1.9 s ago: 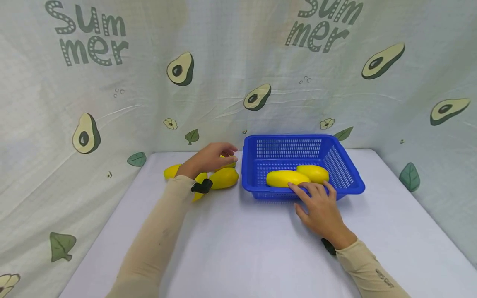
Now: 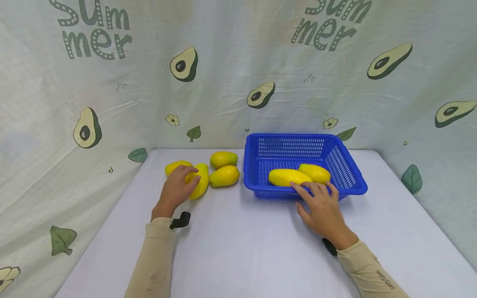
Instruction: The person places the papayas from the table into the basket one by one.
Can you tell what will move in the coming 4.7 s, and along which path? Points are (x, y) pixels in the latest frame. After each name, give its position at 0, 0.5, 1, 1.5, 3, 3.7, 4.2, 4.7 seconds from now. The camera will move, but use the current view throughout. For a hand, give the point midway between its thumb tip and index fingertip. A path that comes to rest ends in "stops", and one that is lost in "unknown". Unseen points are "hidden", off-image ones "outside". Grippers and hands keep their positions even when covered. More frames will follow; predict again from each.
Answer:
large yellow papaya: (198, 181) (198, 180) (198, 179) (199, 179) (198, 178) (198, 175) (198, 174) (200, 171)

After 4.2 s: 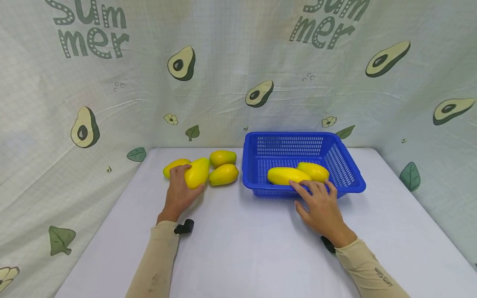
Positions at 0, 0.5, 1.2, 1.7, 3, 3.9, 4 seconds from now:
large yellow papaya: (197, 174) (199, 171) (196, 164) (201, 161) (227, 147) (251, 143) (253, 143)
left hand: (196, 177) (197, 175) (192, 167) (198, 163) (224, 146) (250, 140) (251, 140)

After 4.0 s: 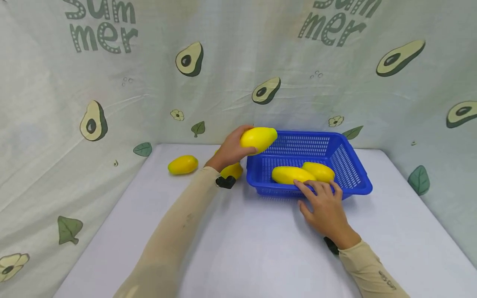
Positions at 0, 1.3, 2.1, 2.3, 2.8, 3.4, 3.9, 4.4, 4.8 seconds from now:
large yellow papaya: (258, 140) (275, 136) (286, 136) (289, 137) (290, 135) (296, 135) (283, 155) stops
left hand: (256, 137) (276, 134) (286, 132) (290, 134) (291, 132) (296, 133) (281, 128) (260, 129) (247, 127)

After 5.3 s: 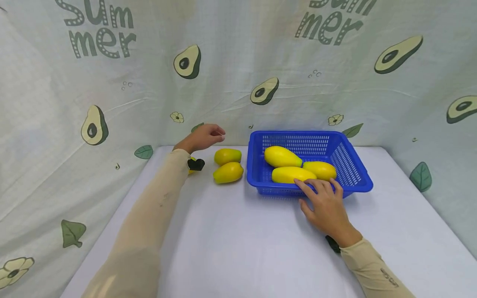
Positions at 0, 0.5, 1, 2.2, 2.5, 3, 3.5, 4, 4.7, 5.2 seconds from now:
small yellow papaya: (186, 166) (186, 166) (186, 166) (186, 167) (187, 167) (188, 165) (192, 157) (198, 155) (208, 155) (218, 148)
left hand: (224, 137) (207, 147) (198, 155) (186, 166) (185, 166) (187, 166) (190, 155) (197, 152) (210, 152) (219, 144)

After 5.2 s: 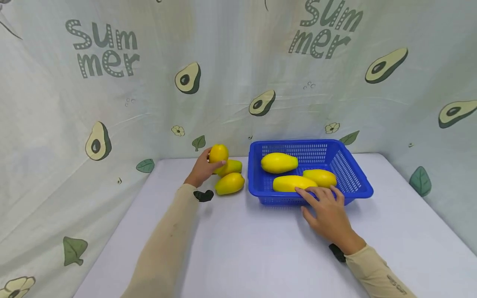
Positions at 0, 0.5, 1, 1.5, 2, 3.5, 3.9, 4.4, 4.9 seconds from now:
small yellow papaya: (218, 157) (223, 154) (230, 147) (238, 144) (248, 145) (268, 179) stops
left hand: (219, 154) (227, 150) (236, 144) (246, 140) (258, 140) (275, 140) (266, 139) (255, 142) (248, 148)

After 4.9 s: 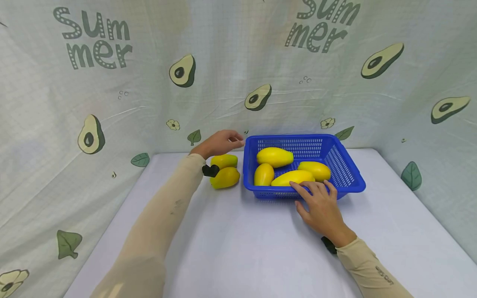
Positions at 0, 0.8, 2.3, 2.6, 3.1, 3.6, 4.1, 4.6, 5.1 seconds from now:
left hand: (244, 143) (231, 163) (227, 177) (226, 179) (226, 180) (225, 179) (224, 180) (225, 179) (224, 173)

